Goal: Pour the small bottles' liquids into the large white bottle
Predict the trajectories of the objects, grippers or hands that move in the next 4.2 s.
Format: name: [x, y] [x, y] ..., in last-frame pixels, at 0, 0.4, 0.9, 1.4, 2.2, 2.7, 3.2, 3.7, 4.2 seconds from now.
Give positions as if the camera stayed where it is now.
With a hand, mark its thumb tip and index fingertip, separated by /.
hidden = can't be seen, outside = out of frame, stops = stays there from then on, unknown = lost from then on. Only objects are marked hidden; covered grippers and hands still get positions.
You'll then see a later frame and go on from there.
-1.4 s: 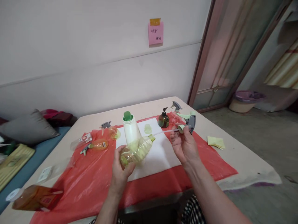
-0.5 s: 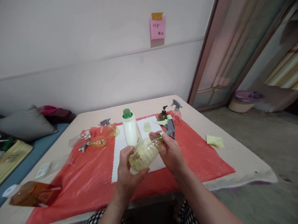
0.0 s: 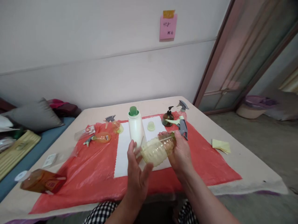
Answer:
yellow translucent spray bottle: [157, 150] [158, 149] [159, 149] [157, 151] [112, 136] [118, 136] [120, 137] stops
gray and green trigger spray head: [181, 127] [180, 127] [182, 126] [179, 127] [99, 123] [112, 126] stops
black pump head with tube: [170, 109] [170, 109] [170, 109] [170, 109] [170, 109] [170, 109] [170, 109] [168, 110] [175, 113]
left hand: [151, 162]/[136, 142] [158, 166]/[145, 146] [152, 160]/[144, 143] [156, 168]/[146, 145] [119, 139]/[107, 132] [124, 137]/[115, 133] [116, 139]/[108, 139] [126, 138]/[125, 137] [128, 143]/[129, 141]
right hand: [175, 129]/[170, 133] [175, 129]/[169, 133] [176, 128]/[171, 132] [172, 131]/[165, 133] [157, 139]/[157, 131] [172, 129]/[172, 129] [175, 129]/[172, 130] [166, 114]/[168, 115] [171, 111]/[173, 113]

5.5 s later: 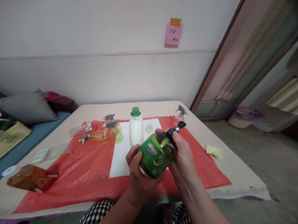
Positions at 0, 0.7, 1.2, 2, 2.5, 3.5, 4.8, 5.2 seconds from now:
dark green pump bottle: [155, 154] [158, 154] [160, 155] [162, 150] [159, 152] [119, 119] [132, 100] [122, 116]
black pump head with tube: [175, 130] [178, 131] [181, 129] [184, 128] [182, 129] [186, 128] [194, 128] [192, 127]
left hand: [162, 164]/[142, 152] [146, 153]/[158, 151] [160, 170]/[145, 164] [160, 168]/[142, 142] [156, 165]/[142, 144] [115, 123]/[108, 117] [140, 92]/[131, 88] [112, 113]/[114, 109]
right hand: [173, 131]/[164, 132] [172, 134]/[168, 130] [178, 131]/[167, 130] [180, 129]/[173, 128] [179, 129]/[171, 129] [185, 126]/[181, 126] [190, 126]/[185, 127] [189, 125]/[183, 127]

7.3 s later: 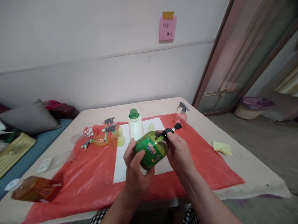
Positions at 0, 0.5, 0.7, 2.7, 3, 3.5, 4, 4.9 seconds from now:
dark green pump bottle: [150, 150] [154, 152] [156, 149] [107, 160] stops
black pump head with tube: [170, 131] [178, 131] [178, 129] [99, 148] stops
pink translucent spray bottle: [180, 119] [180, 119] [180, 119] [179, 122] [171, 129] [164, 161] [158, 161] hidden
gray and green trigger spray head: [183, 107] [183, 107] [183, 107] [181, 108] [186, 107] [180, 116] [181, 119] [227, 112]
left hand: [151, 162]/[142, 150] [141, 156]/[141, 142] [159, 175]/[144, 145] [128, 147]/[112, 136] [146, 158]/[134, 145] [146, 171]/[159, 154] [166, 174]/[147, 165] unknown
right hand: [167, 131]/[160, 131] [174, 134]/[167, 131] [174, 131]/[167, 130] [177, 112]/[179, 112] [177, 115]/[178, 113] [177, 132]/[166, 132] [174, 129]/[166, 129] [229, 106]/[213, 110]

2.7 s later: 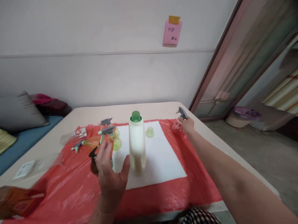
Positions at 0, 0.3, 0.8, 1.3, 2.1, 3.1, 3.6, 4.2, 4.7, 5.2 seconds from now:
pink translucent spray bottle: [178, 127] [173, 136] [169, 185] [167, 184] hidden [136, 102] [134, 101] [123, 140] [124, 153] [136, 163]
gray and green trigger spray head: [182, 113] [191, 113] [194, 128] [203, 130] [259, 123] [273, 122] [270, 122] [240, 121] [217, 121] [214, 136]
left hand: [128, 154]/[112, 141] [149, 169]/[139, 155] [155, 189]/[165, 164] [172, 188]/[154, 181] unknown
right hand: [178, 117]/[180, 117] [183, 121]/[182, 118] [195, 143]/[178, 141] [191, 140]/[178, 138] [248, 117]/[227, 119] [249, 119]/[230, 120] [247, 119]/[228, 120] [224, 119]/[209, 120] [207, 122]/[192, 120] [198, 138]/[185, 129]

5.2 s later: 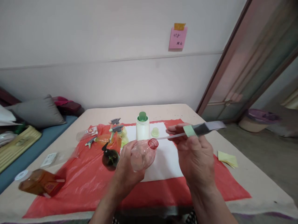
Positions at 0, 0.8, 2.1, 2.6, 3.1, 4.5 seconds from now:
pink translucent spray bottle: [142, 155] [143, 156] [137, 168] [121, 178] [121, 178] [120, 174]
gray and green trigger spray head: [203, 129] [163, 132] [149, 158] [118, 157] [121, 160] [121, 156]
left hand: [142, 164]/[135, 141] [141, 168]/[136, 142] [146, 170]/[136, 153] [125, 169]/[123, 159] [123, 172]/[123, 155] [111, 158]/[107, 151]
right hand: [192, 132]/[183, 125] [155, 143]/[149, 135] [139, 159]/[141, 150] [116, 162]/[120, 162] [120, 165]/[121, 160] [119, 168]/[124, 156]

